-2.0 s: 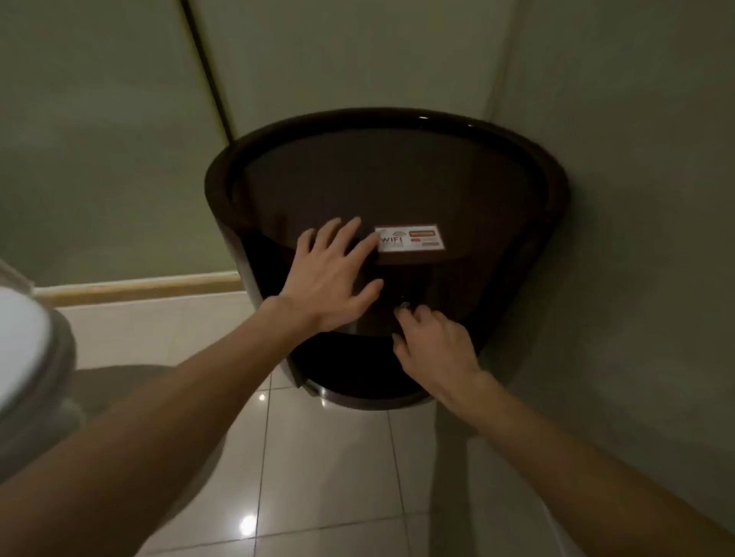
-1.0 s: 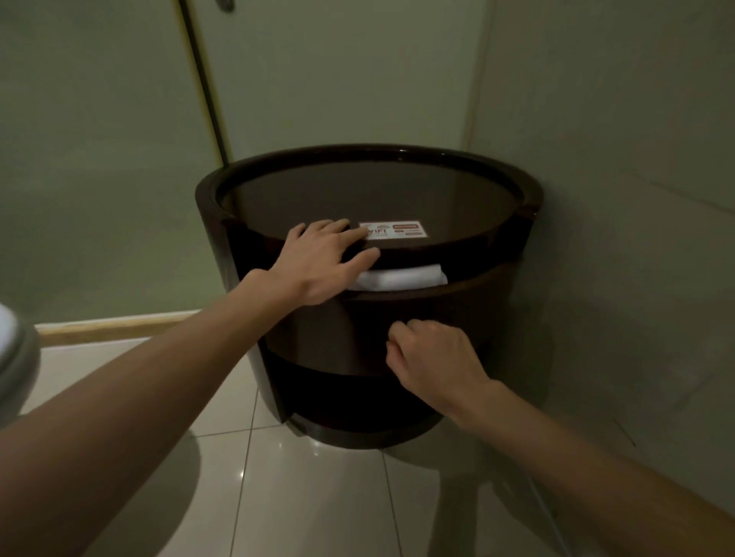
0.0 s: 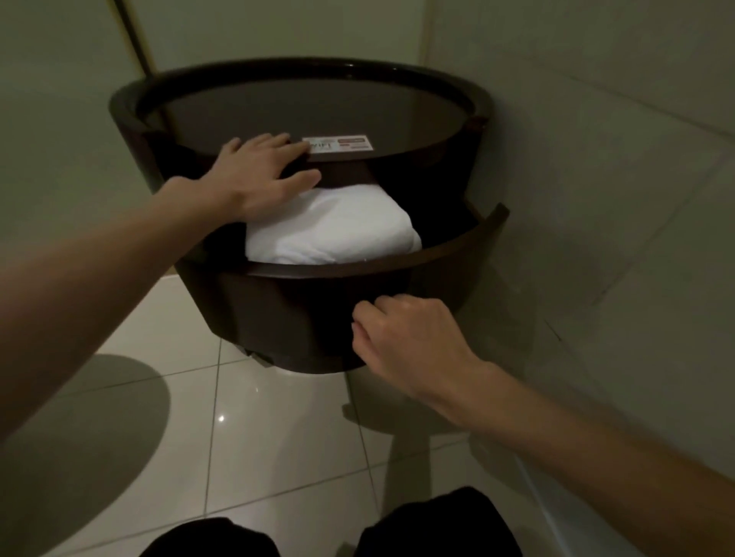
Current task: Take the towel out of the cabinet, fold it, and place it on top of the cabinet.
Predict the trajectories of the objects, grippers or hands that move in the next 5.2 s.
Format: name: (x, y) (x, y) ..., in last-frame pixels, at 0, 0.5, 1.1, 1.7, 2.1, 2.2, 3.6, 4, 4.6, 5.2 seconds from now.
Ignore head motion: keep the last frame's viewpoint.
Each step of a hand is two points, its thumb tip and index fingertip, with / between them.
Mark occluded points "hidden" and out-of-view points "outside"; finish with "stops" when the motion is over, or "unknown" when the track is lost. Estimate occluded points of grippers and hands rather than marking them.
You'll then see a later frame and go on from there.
white towel with wavy pattern: (333, 227) (333, 227) (333, 227) (333, 227) (333, 227) (333, 227) outside outside (291, 89) (292, 87)
left hand: (320, 175)/(307, 140) (316, 172)/(308, 138) (316, 172)/(309, 138) (314, 178)/(308, 140) (306, 175)/(304, 137) (302, 178)/(302, 141) outside (261, 5)/outside (301, 128)/(300, 84) (310, 131)/(306, 86)
right hand: (359, 324)/(370, 330) (365, 343)/(375, 345) (368, 355)/(378, 352) (325, 296)/(351, 306) (309, 246)/(318, 234) (314, 241)/(320, 223) outside outside (325, 136)/(306, 102) (327, 138)/(306, 88)

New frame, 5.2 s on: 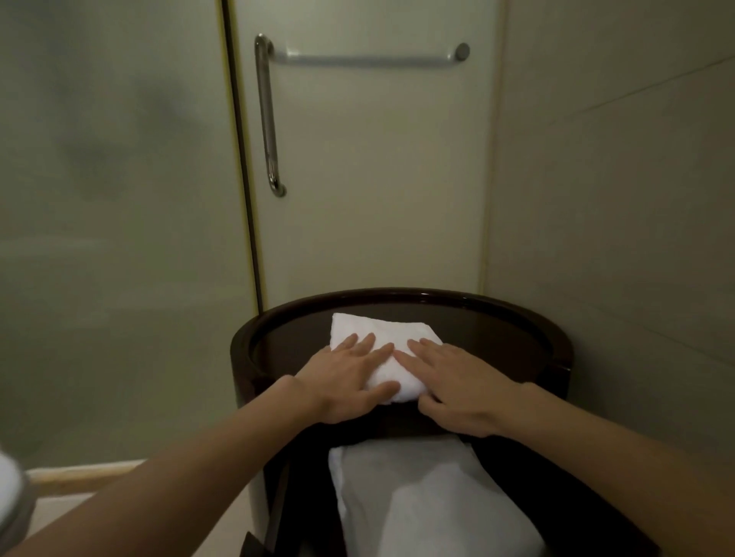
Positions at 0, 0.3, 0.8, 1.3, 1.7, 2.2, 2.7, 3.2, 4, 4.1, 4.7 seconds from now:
white towel with wavy pattern: (387, 354) (399, 382) stops
plain white towel: (427, 501) (427, 501) (427, 501) (426, 500) (427, 502) (425, 480) (430, 433) (396, 269) (376, 329) (377, 334) (385, 331)
left hand: (397, 383)/(393, 339) (406, 400)/(408, 357) (424, 548)/(427, 481) outside/(454, 491) outside/(453, 488) outside/(443, 458) (390, 424)/(403, 393) (365, 234)/(374, 221) (361, 366)/(374, 312) (366, 373)/(378, 315) (381, 388)/(386, 319)
right hand: (413, 390)/(394, 343) (402, 428)/(398, 419) (475, 553)/(446, 505) outside/(449, 515) (486, 552)/(444, 506) (465, 483)/(439, 465) (461, 389)/(450, 382) (428, 215)/(423, 212) (415, 358)/(404, 336) (416, 363)/(403, 339) (426, 382)/(412, 342)

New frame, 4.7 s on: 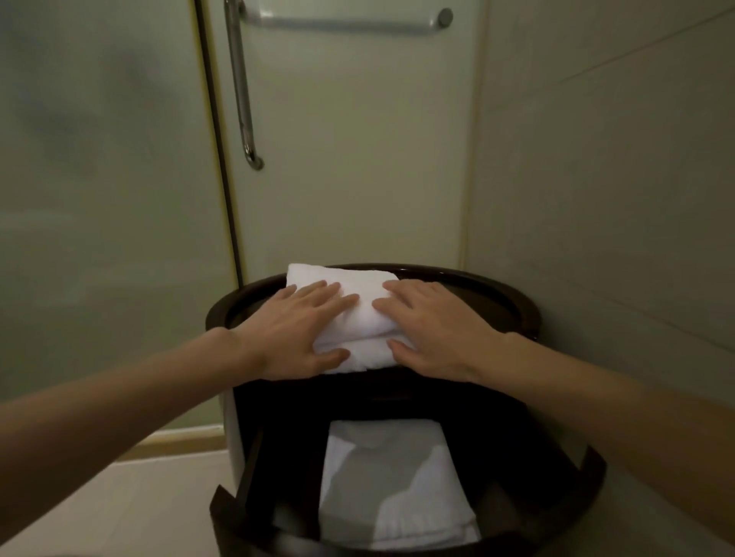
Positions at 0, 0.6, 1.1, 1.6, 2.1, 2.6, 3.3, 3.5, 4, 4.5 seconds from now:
thin white hemmed towel: (394, 485) (394, 485) (394, 485) (397, 484) (395, 481) (394, 478) (405, 460) (412, 452) (389, 422) (378, 307)
left hand: (349, 352)/(359, 288) (380, 469)/(395, 419) (373, 528)/(399, 460) (385, 525)/(407, 459) (382, 527)/(408, 459) (369, 518)/(401, 467) (377, 519)/(388, 424) (376, 467)/(386, 410) (384, 397)/(390, 365) (354, 274)/(355, 261)
right hand: (395, 347)/(384, 311) (421, 440)/(406, 401) (433, 515)/(399, 463) (426, 523)/(393, 468) (438, 519)/(389, 467) (435, 518)/(393, 464) (422, 458)/(403, 436) (421, 444)/(404, 422) (383, 443)/(379, 370) (388, 269)/(384, 249)

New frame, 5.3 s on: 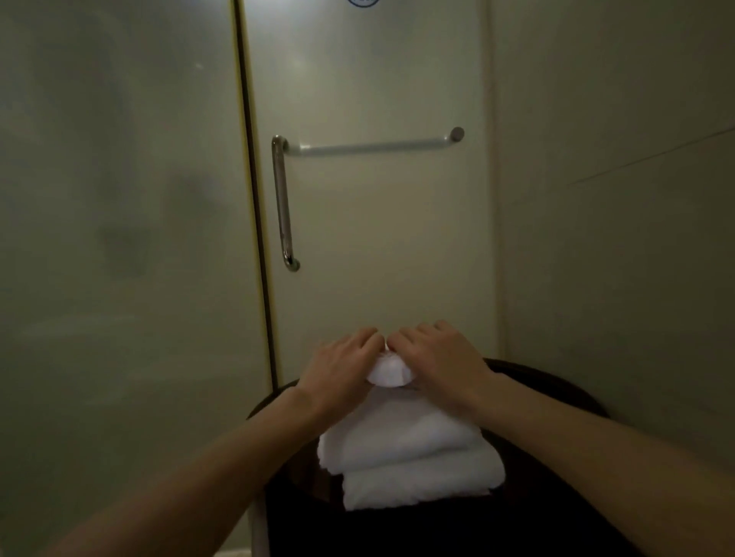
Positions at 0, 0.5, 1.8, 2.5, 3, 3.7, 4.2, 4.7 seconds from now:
thin white hemmed towel: (390, 369) (392, 389) (399, 399) stops
left hand: (373, 376)/(375, 357) (391, 440)/(393, 363) outside/(418, 424) outside outside/(414, 546) outside/(385, 520) (404, 556)/(387, 503) (397, 534)/(383, 503)
right hand: (412, 371)/(403, 358) (415, 426)/(399, 386) (437, 523)/(418, 429) outside outside outside/(477, 525) outside/(462, 514) (479, 556)/(464, 521)

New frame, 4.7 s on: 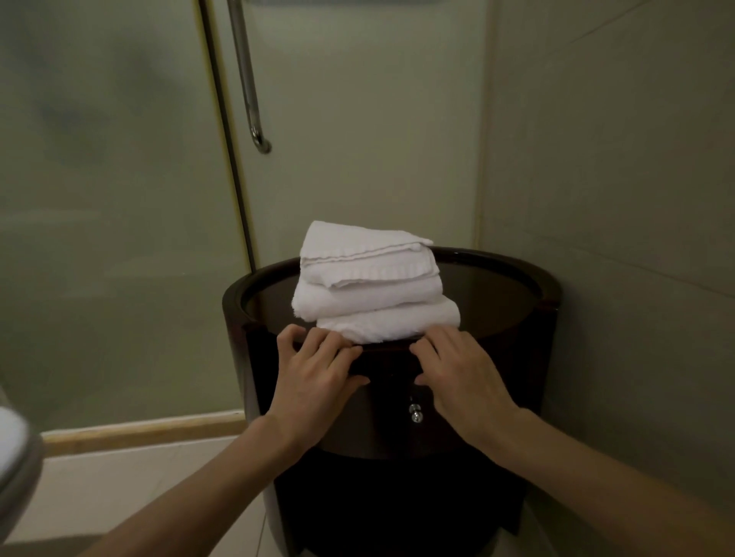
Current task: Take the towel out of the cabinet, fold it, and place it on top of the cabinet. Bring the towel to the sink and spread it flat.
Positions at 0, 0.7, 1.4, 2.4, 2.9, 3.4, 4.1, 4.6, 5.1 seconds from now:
white towel with wavy pattern: (388, 322) (388, 322) (375, 321) (366, 300) (370, 245) outside hidden outside outside
plain white towel: (367, 295) (367, 295) (362, 284) (358, 277) (347, 157) outside hidden hidden outside
thin white hemmed towel: (367, 254) (367, 254) (366, 248) (363, 239) (362, 162) outside outside outside outside
left hand: (362, 370)/(350, 347) (358, 375)/(354, 348) (362, 339)/(359, 237) (332, 330)/(343, 261) (340, 231)/(356, 164) outside outside outside outside
right hand: (430, 386)/(420, 359) (424, 399)/(421, 360) (412, 347)/(390, 262) (397, 312)/(389, 261) (402, 254)/(393, 195) outside outside outside outside

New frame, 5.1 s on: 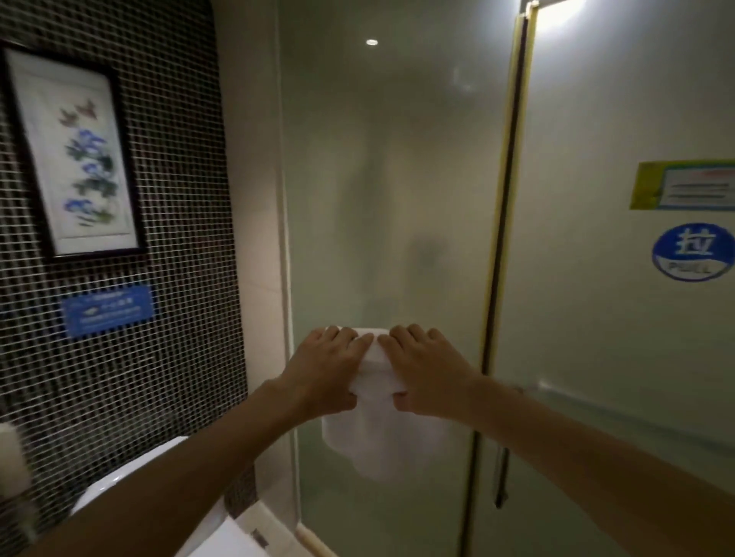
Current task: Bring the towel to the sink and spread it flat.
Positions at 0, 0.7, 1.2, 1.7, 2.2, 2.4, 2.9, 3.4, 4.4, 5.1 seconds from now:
white towel with wavy pattern: (381, 448) outside outside outside hidden hidden hidden hidden hidden hidden
plain white towel: (374, 407) (154, 504) outside hidden hidden hidden hidden hidden hidden hidden
thin white hemmed towel: (374, 358) (139, 440) outside hidden hidden hidden hidden hidden hidden hidden
left hand: (347, 408)/(361, 342) outside/(114, 447) outside unknown
right hand: (403, 404)/(395, 353) (191, 493)/(170, 428) outside unknown

